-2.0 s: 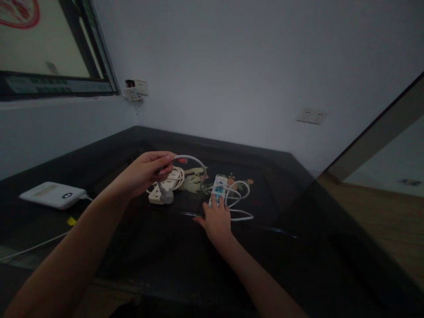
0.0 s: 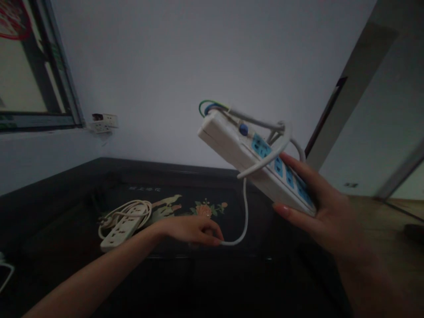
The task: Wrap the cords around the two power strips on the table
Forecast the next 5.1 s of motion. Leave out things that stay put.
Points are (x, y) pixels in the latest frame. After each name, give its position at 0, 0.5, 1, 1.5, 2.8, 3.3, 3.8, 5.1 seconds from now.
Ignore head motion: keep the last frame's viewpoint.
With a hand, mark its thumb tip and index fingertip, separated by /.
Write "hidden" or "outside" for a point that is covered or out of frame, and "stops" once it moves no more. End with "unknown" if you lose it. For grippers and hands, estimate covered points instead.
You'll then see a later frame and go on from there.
white power strip with blue sockets and cord: (258, 163) (263, 149) (240, 205) (233, 239) (203, 230) (187, 226) (207, 223) (164, 223)
left hand: (222, 245)/(223, 246) (224, 260)/(229, 260) unknown
right hand: (272, 202)/(278, 156) (282, 202)/(289, 150) (255, 246)/(255, 201) (254, 274)/(246, 230) (213, 262)/(217, 226) (191, 256)/(203, 223) (209, 253)/(221, 223) (210, 242)/(203, 235)

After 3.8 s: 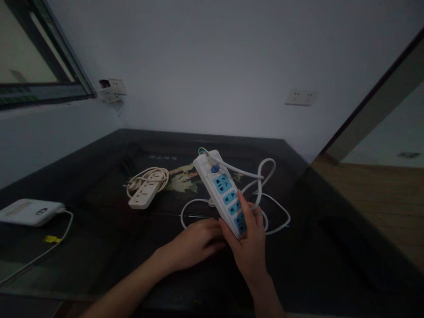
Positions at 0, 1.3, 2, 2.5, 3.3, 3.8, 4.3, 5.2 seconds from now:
white power strip with blue sockets and cord: (223, 192) (177, 189) (172, 180) (171, 179) (189, 188) (188, 188) (179, 183) (178, 183)
left hand: (227, 243)/(234, 235) (172, 192)/(183, 186) (169, 180)/(176, 175) (170, 179)/(176, 173) (185, 189)/(191, 182) (184, 189)/(191, 183) (177, 185)/(186, 181) (175, 186)/(185, 183)
right hand: (225, 219)/(239, 192) (227, 209)/(220, 202) (265, 195)/(263, 202) (267, 196)/(263, 199) (233, 191)/(225, 185) (228, 196)/(230, 195) (240, 184)/(241, 188) (246, 188)/(244, 177)

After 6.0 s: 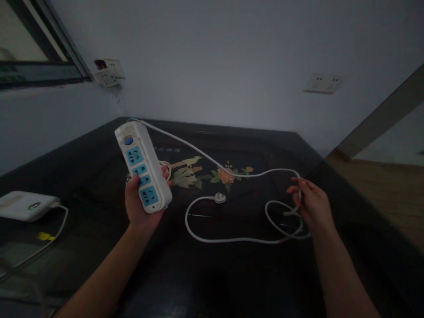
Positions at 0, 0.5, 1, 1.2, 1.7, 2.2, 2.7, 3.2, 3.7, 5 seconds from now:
white power strip with blue sockets and cord: (142, 166) (171, 174) (223, 219) (223, 218) (212, 199) (206, 198) (201, 196) (206, 193) (214, 227) (213, 237)
left hand: (137, 171)/(151, 164) (169, 181)/(178, 170) (210, 232)/(222, 206) (210, 231)/(220, 205) (210, 208)/(210, 189) (204, 200)/(208, 191) (199, 196)/(206, 192) (173, 186)/(207, 185) (191, 220)/(198, 197) (217, 238)/(215, 234)
right hand: (297, 178)/(293, 181) (296, 194)/(293, 190) (237, 205)/(231, 197) (247, 200)/(242, 202) (253, 205)/(251, 206) (219, 232)/(209, 211) (208, 238)/(210, 208) (227, 224)/(228, 193) (246, 237)/(225, 215) (254, 216)/(255, 219)

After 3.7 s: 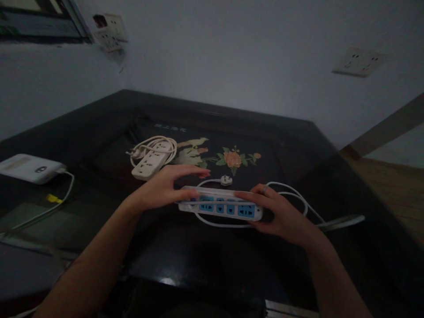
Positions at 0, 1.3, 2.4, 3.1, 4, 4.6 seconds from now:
white power strip with blue sockets and cord: (221, 205) (219, 214) (232, 210) (220, 213) (223, 215) (225, 215)
left hand: (198, 195)/(207, 173) (223, 215)/(220, 212) (228, 223)/(225, 211) (230, 219)/(232, 209) (229, 217)/(229, 212) (228, 235)/(231, 211)
right hand: (251, 218)/(233, 194) (264, 198)/(264, 201) unknown

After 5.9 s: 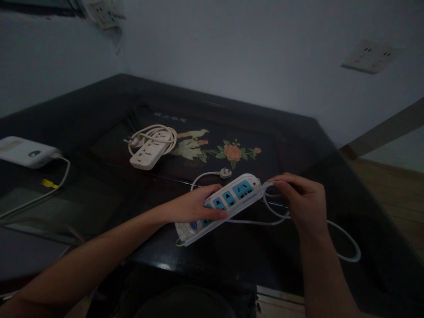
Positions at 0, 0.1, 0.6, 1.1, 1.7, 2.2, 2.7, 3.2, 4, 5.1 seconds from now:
white power strip with blue sockets and cord: (219, 208) (219, 208) (220, 207) (222, 211) (237, 230) (232, 200) (210, 172) (184, 149) (215, 163) (233, 191)
left hand: (230, 218)/(229, 201) (229, 218)/(229, 201) (229, 217)/(230, 200) (230, 224)/(228, 207) (230, 252)/(231, 224) (231, 216)/(228, 195) (215, 178)/(211, 165) (187, 142)/(190, 141) (224, 166)/(214, 155) (228, 201)/(236, 180)
right hand: (272, 181)/(268, 182) (273, 181)/(269, 181) (275, 179)/(271, 180) (272, 183)/(268, 184) (237, 192)/(238, 199) (249, 191)/(244, 197) (237, 193)/(232, 193) (242, 190)/(233, 186) (255, 253)/(247, 239) (259, 178)/(249, 180)

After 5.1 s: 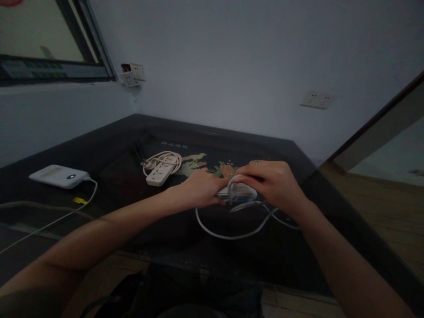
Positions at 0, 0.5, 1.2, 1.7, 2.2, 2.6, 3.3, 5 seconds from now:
white power strip with blue sockets and cord: (225, 191) (237, 199) (228, 162) (193, 160) (187, 158) (181, 141) (171, 140) outside
left hand: (223, 202)/(228, 186) (232, 207)/(229, 193) (228, 181)/(219, 164) (198, 159)/(191, 152) (193, 159)/(190, 152) (186, 142)/(182, 135) (178, 142)/(173, 133) (38, 61)/outside
right hand: (235, 175)/(233, 180) (244, 177)/(246, 184) (244, 177)/(243, 188) (252, 191)/(252, 197) (284, 189)/(281, 173) (290, 197)/(284, 188) (278, 208)/(278, 194) (266, 182)/(267, 189)

